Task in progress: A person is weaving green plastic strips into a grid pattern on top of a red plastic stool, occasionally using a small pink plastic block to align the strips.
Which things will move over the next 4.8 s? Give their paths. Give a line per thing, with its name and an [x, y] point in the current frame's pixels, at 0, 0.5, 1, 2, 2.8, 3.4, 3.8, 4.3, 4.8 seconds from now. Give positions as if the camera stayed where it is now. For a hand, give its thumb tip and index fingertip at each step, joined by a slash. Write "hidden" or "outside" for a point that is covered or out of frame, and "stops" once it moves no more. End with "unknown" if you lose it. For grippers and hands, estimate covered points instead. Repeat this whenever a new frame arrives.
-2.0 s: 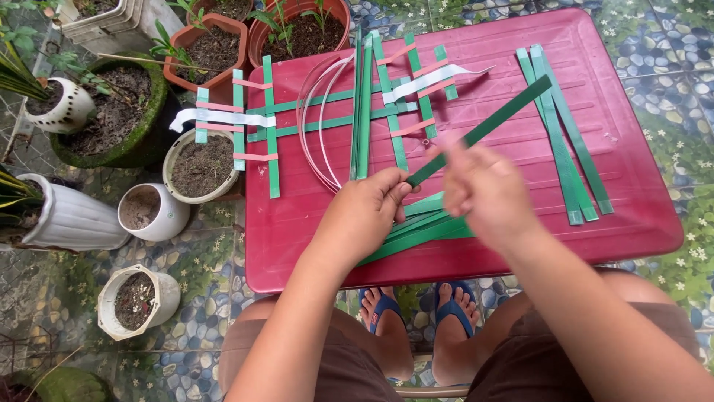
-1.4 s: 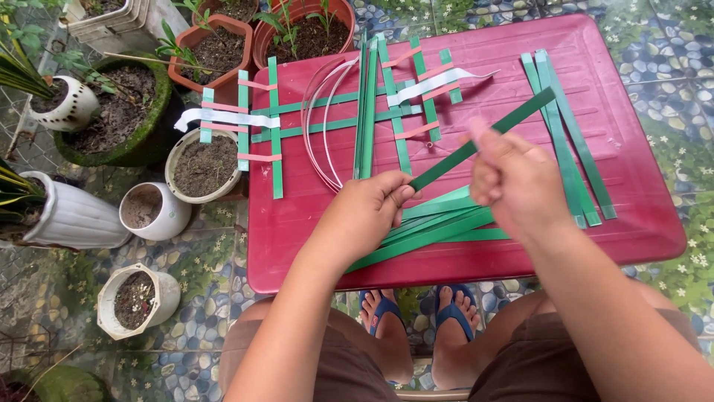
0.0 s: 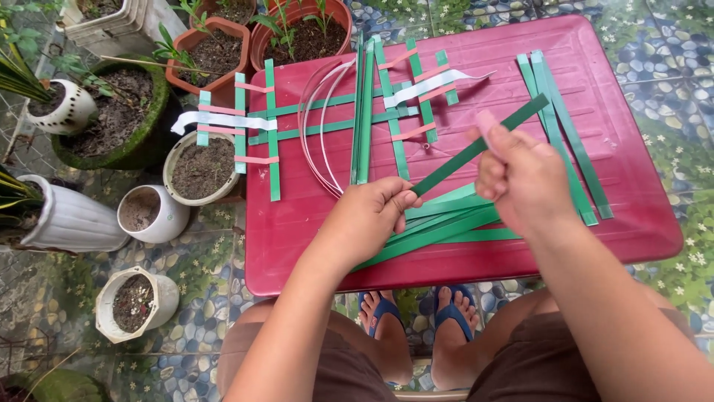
small pink plastic block: [488, 125] [544, 111] [448, 162] [484, 129] [513, 120] [492, 123] [419, 182] [495, 123] [459, 150]
dark green plastic strip: [448, 169] [456, 153] [342, 172] [429, 181] [440, 186] [433, 183] [441, 174] [438, 182] [467, 140]
left hand: [406, 194]/[414, 205] [402, 198]/[422, 193] [388, 157]/[408, 143] [398, 205]/[402, 230] [409, 210]/[413, 235] [403, 206]/[407, 230] [410, 199]/[411, 225] [405, 207]/[411, 231] [405, 183]/[413, 195]
right hand: [496, 124]/[497, 149] [557, 101]/[526, 104] [458, 156]/[434, 169] [488, 127]/[491, 155] [515, 114]/[494, 125] [498, 120]/[493, 144] [418, 187]/[416, 205] [503, 116]/[515, 150] [459, 147]/[432, 145]

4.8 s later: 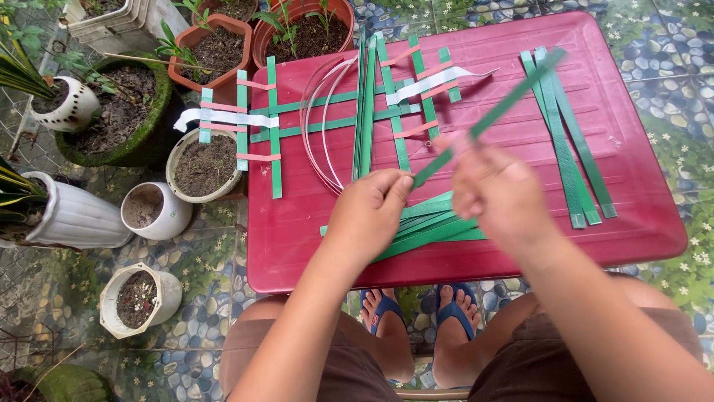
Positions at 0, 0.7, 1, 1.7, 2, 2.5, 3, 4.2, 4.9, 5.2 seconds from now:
small pink plastic block: [461, 147] [500, 121] [452, 149] [502, 118] [488, 130] [463, 138] [538, 100] [591, 123] [538, 108] [489, 124]
dark green plastic strip: [469, 137] [454, 164] [465, 148] [457, 158] [456, 160] [456, 155] [452, 160] [577, 122] hidden hidden
left hand: [407, 180]/[414, 192] [413, 187]/[413, 195] [414, 184]/[412, 193] [409, 186]/[408, 196] [414, 184]/[413, 194] [411, 182]/[407, 193] [410, 185]/[401, 196] [413, 225]/[406, 222] [400, 191]/[408, 176] [403, 194]/[417, 174]
right hand: [461, 144]/[434, 142] [499, 120]/[489, 150] [455, 143]/[461, 176] [509, 111]/[495, 138] [482, 133]/[474, 157] [470, 140]/[477, 170] [539, 97]/[517, 115] [590, 141]/[581, 127] [518, 114]/[521, 129] [494, 118]/[484, 145]

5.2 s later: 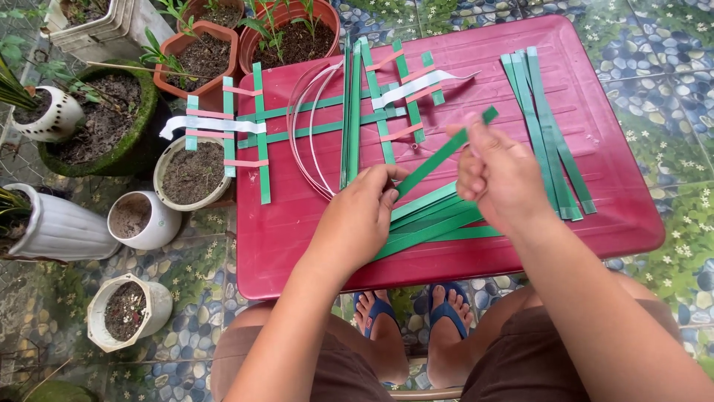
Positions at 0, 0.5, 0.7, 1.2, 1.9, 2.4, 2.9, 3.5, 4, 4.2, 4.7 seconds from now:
small pink plastic block: [473, 125] [460, 142] [427, 159] [410, 173] [452, 142] [410, 174] [495, 118] [440, 159] [502, 114] [417, 172] [467, 135]
green plastic strip: [411, 182] [425, 173] [424, 168] [434, 167] [425, 171] [434, 168] [423, 176] [440, 163] [416, 185] [418, 183] [422, 183]
left hand: [392, 195]/[404, 176] [400, 193]/[406, 201] [395, 190]/[397, 202] [402, 189]/[401, 205] [395, 189]/[398, 204] [401, 190]/[400, 206] [397, 192]/[396, 208] [400, 194]/[400, 213] [387, 205]/[391, 231] [397, 201]/[399, 227] [396, 204]/[399, 233]
right hand: [477, 119]/[468, 145] [463, 134]/[454, 171] [429, 155]/[431, 185] [411, 173]/[419, 198] [455, 131]/[465, 163] [411, 174]/[418, 198] [498, 109]/[496, 139] [446, 148]/[418, 151] [508, 104]/[489, 126] [417, 169]/[419, 203] [468, 126]/[464, 160]

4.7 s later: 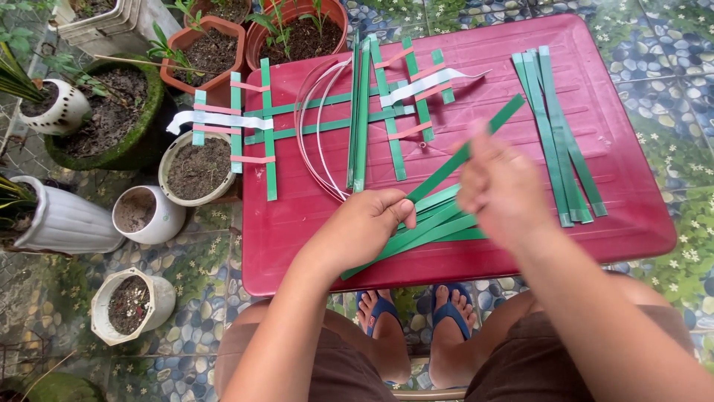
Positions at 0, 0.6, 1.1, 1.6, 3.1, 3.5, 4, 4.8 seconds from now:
small pink plastic block: [479, 134] [455, 147] [517, 118] [430, 171] [474, 135] [448, 156] [510, 120] [526, 115]
green plastic strip: [432, 182] [439, 176] [431, 174] [334, 182] [442, 174] [438, 177] [441, 185] [447, 172]
left hand: [404, 203]/[407, 231] [408, 201]/[411, 228] [400, 190]/[409, 180] [392, 165]/[414, 148] [406, 202]/[408, 228] [407, 203]/[408, 230] [413, 208]/[413, 235] [397, 181]/[407, 222]
right hand: [480, 124]/[475, 160] [454, 141]/[452, 169] [523, 109]/[496, 115] [432, 158]/[421, 186] [483, 124]/[485, 155] [451, 146]/[448, 181] [510, 112]/[487, 135] [534, 98]/[508, 114]

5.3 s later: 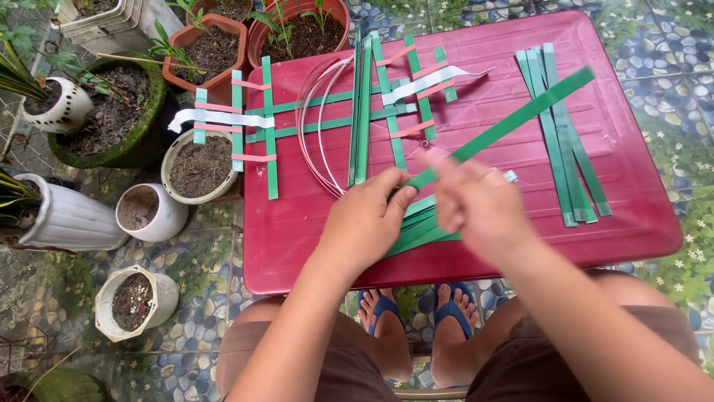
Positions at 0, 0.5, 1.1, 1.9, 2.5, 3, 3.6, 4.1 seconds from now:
small pink plastic block: [436, 160] [537, 105] [530, 111] [429, 170] [539, 102] [472, 152] [508, 124] [569, 105]
green plastic strip: [480, 143] [451, 162] [454, 162] [470, 151] [453, 158] [476, 106] [494, 118] [519, 152]
left hand: [411, 189]/[412, 187] [400, 190]/[400, 205] [406, 188]/[396, 208] [412, 185]/[410, 202] [400, 186]/[395, 207] [426, 186]/[438, 212] [435, 193]/[440, 205] [455, 230]/[450, 209]
right hand: [444, 154]/[443, 183] [546, 96]/[520, 110] [526, 106]/[505, 124] [431, 162]/[426, 198] [545, 92]/[518, 105] [457, 158]/[463, 172] [494, 155]/[502, 151] [558, 124]/[573, 134]

